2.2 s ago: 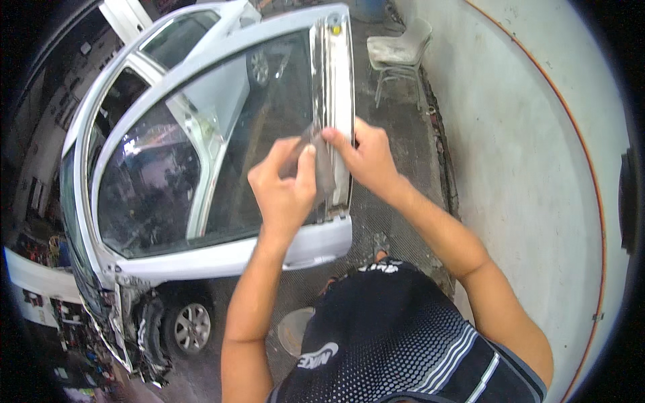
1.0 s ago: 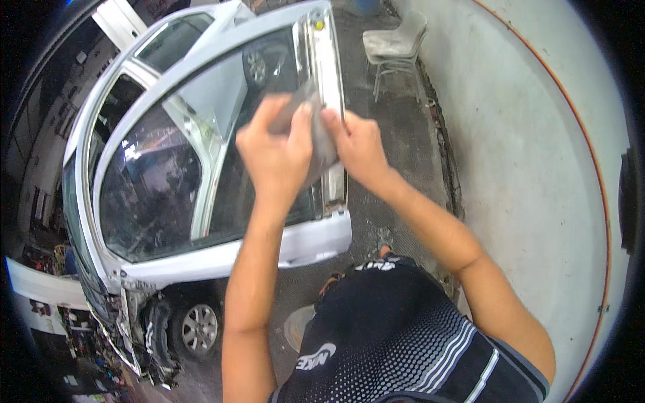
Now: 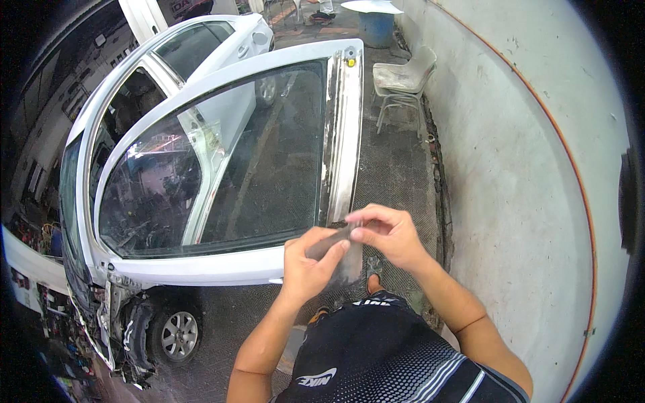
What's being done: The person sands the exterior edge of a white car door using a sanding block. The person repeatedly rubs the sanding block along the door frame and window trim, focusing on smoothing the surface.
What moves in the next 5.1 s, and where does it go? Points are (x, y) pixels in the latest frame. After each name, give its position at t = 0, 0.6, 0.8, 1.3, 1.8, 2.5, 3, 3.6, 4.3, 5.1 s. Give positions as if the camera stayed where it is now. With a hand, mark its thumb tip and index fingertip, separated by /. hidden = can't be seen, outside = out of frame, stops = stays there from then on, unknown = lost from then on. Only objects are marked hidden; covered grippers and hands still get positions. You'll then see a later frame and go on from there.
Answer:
gray sanding sheet: (343, 252) (316, 173) (323, 171) (319, 163) (315, 159) (324, 138) (320, 131) (318, 148) (315, 136) (301, 160)
left hand: (345, 245)/(342, 238) (312, 148)/(306, 145) (316, 136)/(309, 132) (312, 122)/(306, 119) (310, 111)/(303, 106) (315, 102)/(305, 96) (316, 101)/(305, 96) (317, 100)/(304, 92) (309, 88)/(299, 77) (296, 132)/(289, 130)
right hand: (357, 226)/(353, 219) (366, 140)/(375, 116) (334, 127)/(347, 122) (330, 126)/(348, 128) (331, 121)/(346, 126) (335, 115)/(350, 127) (334, 104)/(350, 118) (338, 103)/(356, 123) (334, 98)/(349, 118) (351, 107)/(358, 114)

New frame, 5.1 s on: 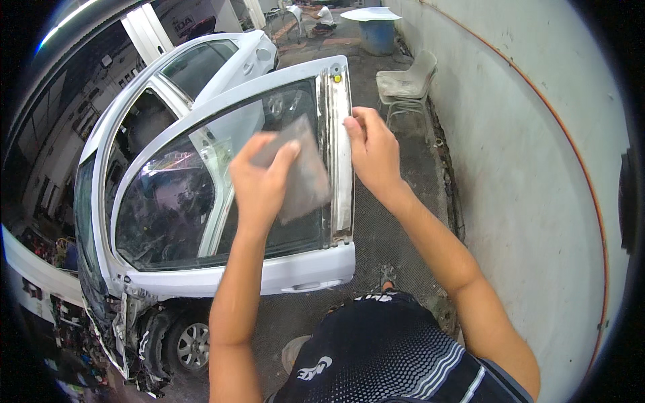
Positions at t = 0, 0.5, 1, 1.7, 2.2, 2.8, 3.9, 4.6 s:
gray sanding sheet: (300, 173) (303, 287) (304, 325) hidden hidden hidden (373, 359) (372, 271)
white car door: (234, 191) (231, 191) (225, 197) (246, 200) stops
left hand: (294, 147)/(287, 146) (295, 272)/(292, 272) (304, 321)/(297, 318) (330, 363)/(323, 365) (359, 345)/(354, 347) (367, 349)/(361, 347) (371, 351)/(359, 351) (367, 267)/(358, 261)
right hand: (343, 120)/(352, 125) (335, 125)/(339, 120) (342, 127)/(349, 125) (450, 252)/(452, 253) (467, 251)/(470, 251) (457, 248)/(460, 250) (461, 256)/(464, 255) (381, 251)/(375, 247)

